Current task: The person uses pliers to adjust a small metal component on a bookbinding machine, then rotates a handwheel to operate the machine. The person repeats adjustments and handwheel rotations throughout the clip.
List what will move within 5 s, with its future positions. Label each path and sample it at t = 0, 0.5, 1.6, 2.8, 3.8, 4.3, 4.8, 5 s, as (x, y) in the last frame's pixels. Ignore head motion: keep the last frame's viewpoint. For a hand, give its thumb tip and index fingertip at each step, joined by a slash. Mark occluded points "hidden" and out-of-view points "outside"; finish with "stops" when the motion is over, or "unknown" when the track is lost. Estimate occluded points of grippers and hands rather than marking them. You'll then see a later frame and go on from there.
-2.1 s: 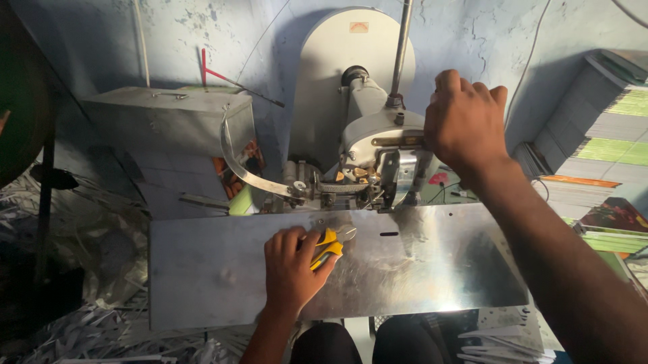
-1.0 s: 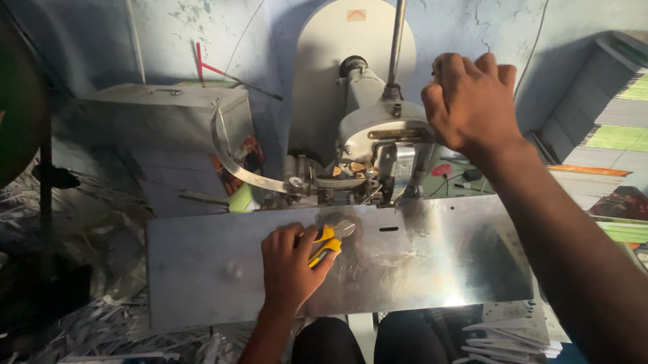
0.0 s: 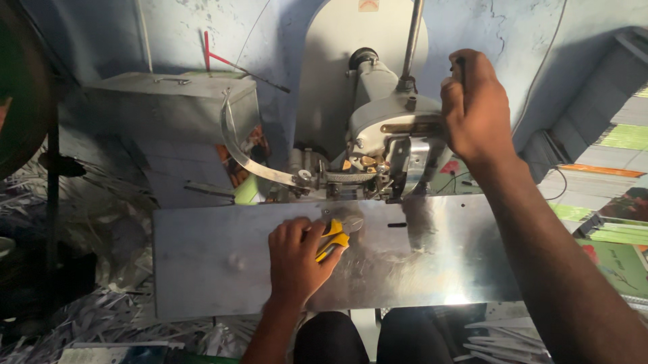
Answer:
yellow-handled pliers: (337, 235) (337, 235) (337, 235) (338, 235) (331, 233) (357, 235) (380, 219) (378, 220)
brass machine lever: (446, 129) (447, 132) (447, 140) (448, 150) (451, 166) stops
left hand: (340, 250)/(323, 227) (342, 251)/(323, 227) (341, 252)/(322, 226) (340, 252)/(323, 227) (336, 253)/(320, 222) (359, 251)/(351, 230) (379, 238)/(375, 226) (374, 232)/(374, 218)
right hand: (453, 81)/(456, 59) (456, 88)/(460, 65) (455, 120)/(461, 91) (451, 158)/(461, 127) (439, 177)/(452, 151) (435, 199)/(455, 164) (392, 236)/(389, 199) (384, 234)/(377, 214)

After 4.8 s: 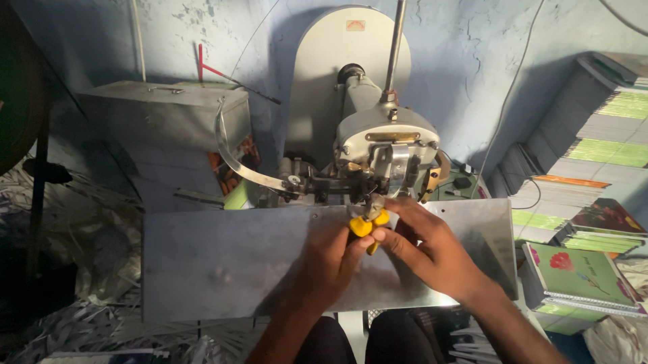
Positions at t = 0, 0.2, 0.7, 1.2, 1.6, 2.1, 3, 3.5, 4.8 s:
yellow-handled pliers: (369, 222) (366, 224) (392, 176) (415, 79) (397, 83) (389, 96) stops
left hand: (368, 240)/(364, 229) (363, 234)/(363, 222) (340, 225)/(340, 213) (330, 221)/(332, 218) (331, 224)/(334, 221) (332, 226)/(335, 223) (327, 227)/(329, 222) (315, 217)/(316, 219) (302, 186)/(295, 166)
right hand: (380, 238)/(377, 204) (372, 237)/(366, 217) (402, 193)/(394, 172) (421, 90)/(425, 70) (403, 95)/(404, 78) (414, 100)/(405, 90) (317, 155)/(297, 137) (307, 176)/(296, 159) (317, 199)/(313, 166)

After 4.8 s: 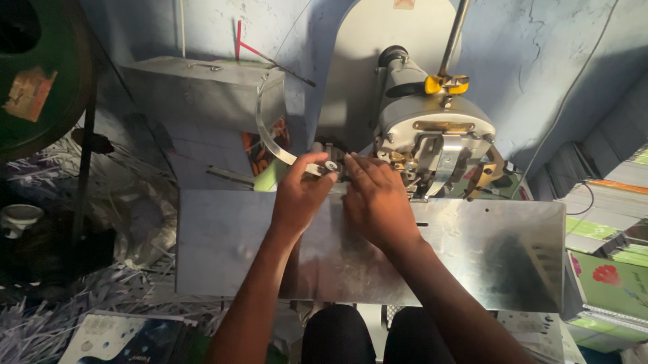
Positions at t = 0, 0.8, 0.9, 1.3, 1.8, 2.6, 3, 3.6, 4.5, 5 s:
left hand: (336, 176)/(329, 154) (326, 192)/(326, 158) (327, 193)/(327, 160) (326, 196)/(326, 157) (322, 198)/(323, 165) (321, 199)/(319, 163) (321, 199)/(324, 163) (321, 198)/(322, 163) (323, 198)/(326, 157) (321, 198)/(320, 164)
right hand: (351, 190)/(350, 156) (338, 177)/(347, 157) (338, 176)/(348, 157) (334, 175)/(350, 159) (344, 175)/(348, 159) (342, 176)/(347, 157) (336, 178)/(347, 158) (341, 175)/(348, 159) (329, 173)/(350, 163) (342, 174)/(347, 158)

